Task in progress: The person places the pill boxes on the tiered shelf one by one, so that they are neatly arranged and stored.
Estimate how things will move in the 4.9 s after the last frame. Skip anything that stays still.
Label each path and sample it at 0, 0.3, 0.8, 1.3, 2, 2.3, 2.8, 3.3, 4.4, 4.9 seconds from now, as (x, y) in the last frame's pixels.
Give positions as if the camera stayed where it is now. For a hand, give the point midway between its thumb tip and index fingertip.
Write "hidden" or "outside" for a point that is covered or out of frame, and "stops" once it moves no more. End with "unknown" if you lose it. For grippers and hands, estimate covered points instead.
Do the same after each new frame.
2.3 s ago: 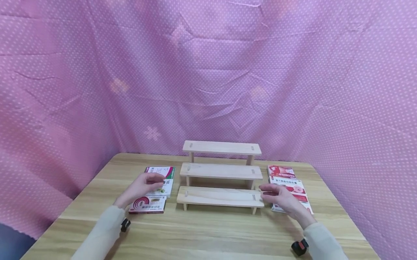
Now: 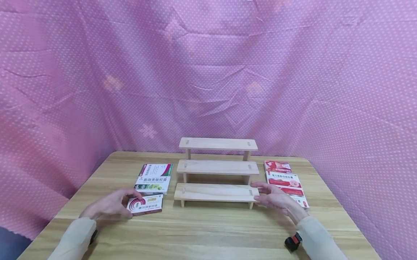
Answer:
white pill box with maroon arcs: (145, 204) (145, 204) (146, 200) (149, 185) (159, 167) (165, 160) (177, 153) (190, 146) (214, 142) (223, 140)
left hand: (134, 209) (134, 207) (134, 202) (137, 189) (148, 171) (155, 164) (166, 158) (178, 152) (201, 145) (210, 143)

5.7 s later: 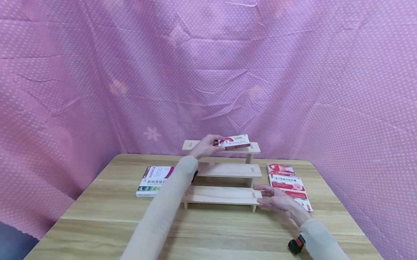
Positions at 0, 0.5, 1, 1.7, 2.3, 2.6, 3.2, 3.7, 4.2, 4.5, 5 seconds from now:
left hand: (223, 144) (226, 144) (225, 143) (221, 143) (206, 143) (199, 149) (180, 163) (164, 171) (152, 182) (149, 184) (148, 187)

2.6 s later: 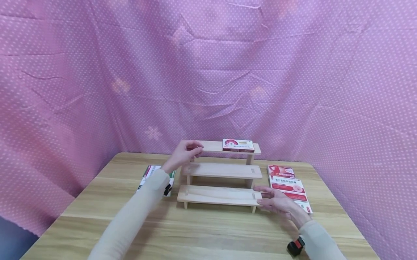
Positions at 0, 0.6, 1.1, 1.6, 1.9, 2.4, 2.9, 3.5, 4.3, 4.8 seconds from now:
white pill box with green plant pictures: (154, 187) (154, 187) (154, 187) (154, 187) (154, 187) (154, 188) (154, 190) (155, 191) (157, 185) (159, 173)
left hand: (200, 149) (181, 162) (165, 170) (153, 180) (150, 182) (148, 186) (147, 189) (146, 192) (146, 185) (146, 174)

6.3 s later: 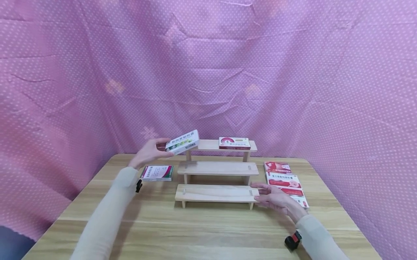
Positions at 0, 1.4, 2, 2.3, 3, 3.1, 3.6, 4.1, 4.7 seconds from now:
white pill box with green plant pictures: (182, 142) (201, 141) stops
left hand: (170, 148) (188, 142) (189, 142) (188, 140) (189, 140) (188, 140) (183, 135) (174, 140) (159, 161)

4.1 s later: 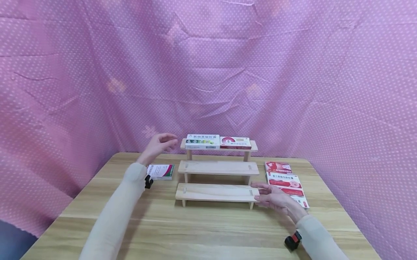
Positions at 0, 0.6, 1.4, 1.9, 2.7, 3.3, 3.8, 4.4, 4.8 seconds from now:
white pill box with magenta and green bands: (159, 172) (159, 172) (159, 172) (158, 171) (158, 177) (158, 178) (158, 170) (160, 165) (164, 165)
left hand: (174, 140) (160, 160) (155, 168) (155, 172) (151, 179) (149, 181) (149, 174) (147, 170) (152, 170)

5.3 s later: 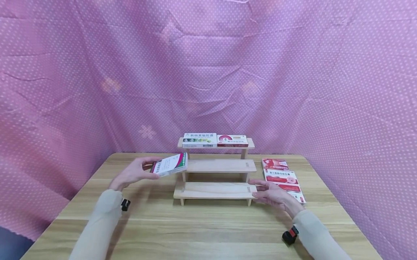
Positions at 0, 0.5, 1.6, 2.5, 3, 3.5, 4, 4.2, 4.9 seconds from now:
white pill box with magenta and green bands: (170, 165) (180, 165) (197, 165) (199, 163) (199, 162) (199, 163) (199, 163) (199, 162) hidden
left hand: (158, 169) (166, 168) (183, 165) stops

